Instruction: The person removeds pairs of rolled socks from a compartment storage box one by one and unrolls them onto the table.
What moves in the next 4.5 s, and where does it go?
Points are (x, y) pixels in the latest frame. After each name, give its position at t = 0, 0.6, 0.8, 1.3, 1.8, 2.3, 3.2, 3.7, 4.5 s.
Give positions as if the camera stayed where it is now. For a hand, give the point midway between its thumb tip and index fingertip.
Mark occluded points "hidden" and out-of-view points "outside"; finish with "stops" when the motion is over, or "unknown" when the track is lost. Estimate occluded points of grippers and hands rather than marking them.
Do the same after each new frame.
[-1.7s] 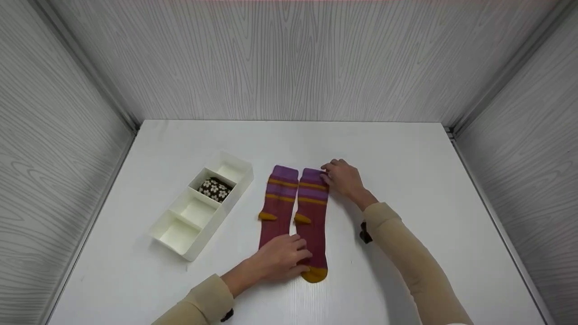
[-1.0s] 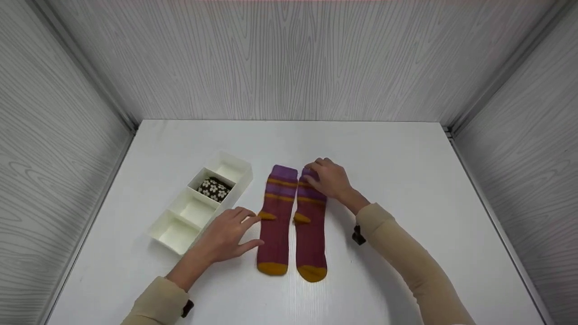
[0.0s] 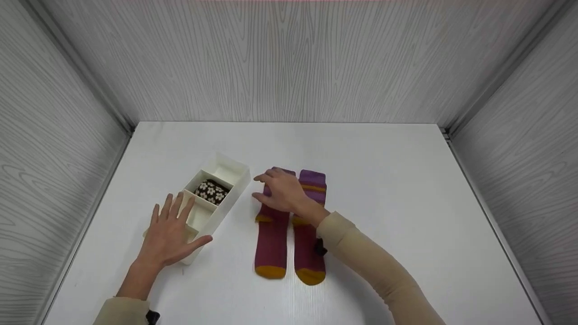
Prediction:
right hand: (251, 183) (227, 184) (223, 184) (212, 189) (211, 190) (211, 189) (212, 190) (209, 191) (208, 187)

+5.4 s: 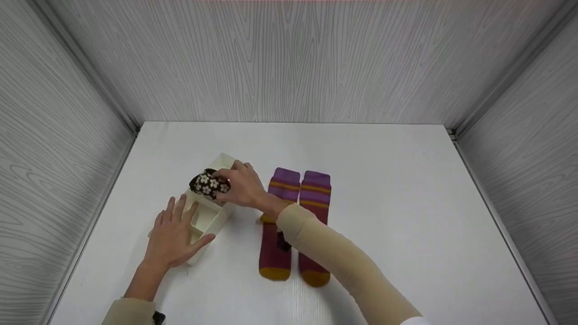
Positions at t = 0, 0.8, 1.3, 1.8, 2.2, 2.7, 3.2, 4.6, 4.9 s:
dark brown floral sock: (209, 184) (239, 187) (281, 193) (311, 204) (328, 211) (345, 220) (355, 231) (360, 239) (362, 244)
left hand: (201, 215) (215, 205) (263, 194) (300, 199) (318, 207) (334, 214) (343, 226) (349, 228) (348, 229)
right hand: (212, 180) (244, 183) (284, 191) (313, 204) (330, 211) (349, 219) (359, 218) (358, 230) (360, 235)

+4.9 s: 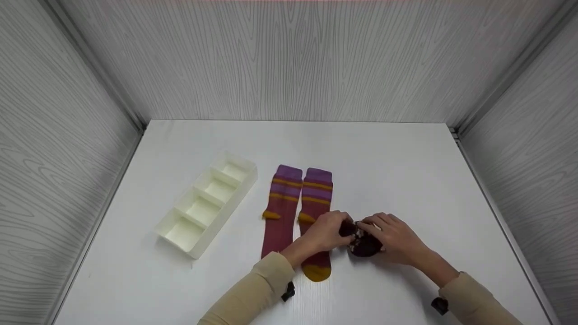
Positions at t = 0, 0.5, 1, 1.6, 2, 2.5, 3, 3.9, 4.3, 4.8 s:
left hand: (349, 226) (349, 226) (348, 223) (347, 218) (348, 218) (348, 213) (347, 208) (342, 204) (343, 202) (344, 196)
right hand: (360, 231) (362, 234) (363, 226) (362, 220) (362, 218) (361, 215) (360, 215) (359, 205) (356, 202) (357, 198)

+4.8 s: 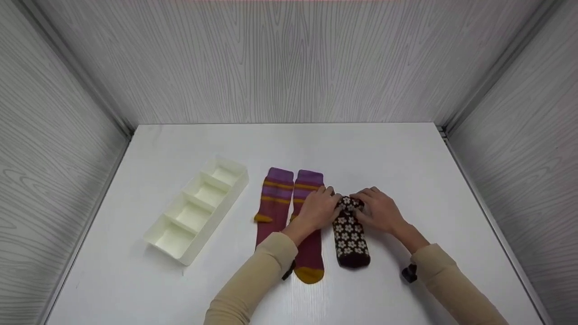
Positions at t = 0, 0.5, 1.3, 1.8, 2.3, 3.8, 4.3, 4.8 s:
left hand: (336, 197) (337, 193) (334, 195) (335, 192) (336, 189) (332, 188) (333, 185) (332, 195)
right hand: (349, 198) (352, 202) (352, 190) (349, 193) (351, 194) (346, 190) (348, 186) (347, 179)

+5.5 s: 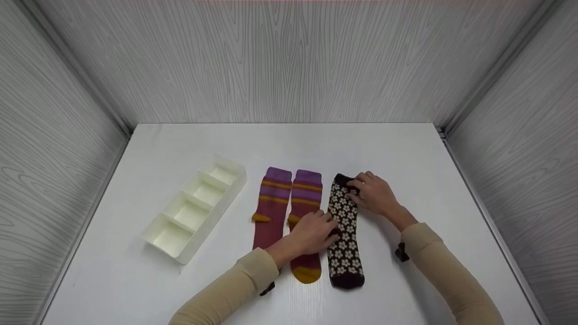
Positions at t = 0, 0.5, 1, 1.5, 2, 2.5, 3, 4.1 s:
dark brown floral sock: (344, 231) (343, 228) (341, 223) (340, 222) (340, 222) (343, 221) (354, 220) (370, 221)
left hand: (333, 227) (339, 251) (342, 271) (342, 266) (342, 267) (344, 265) (355, 264) (371, 266)
right hand: (346, 183) (341, 183) (336, 177) (335, 175) (337, 174) (341, 170) (351, 166) (365, 169)

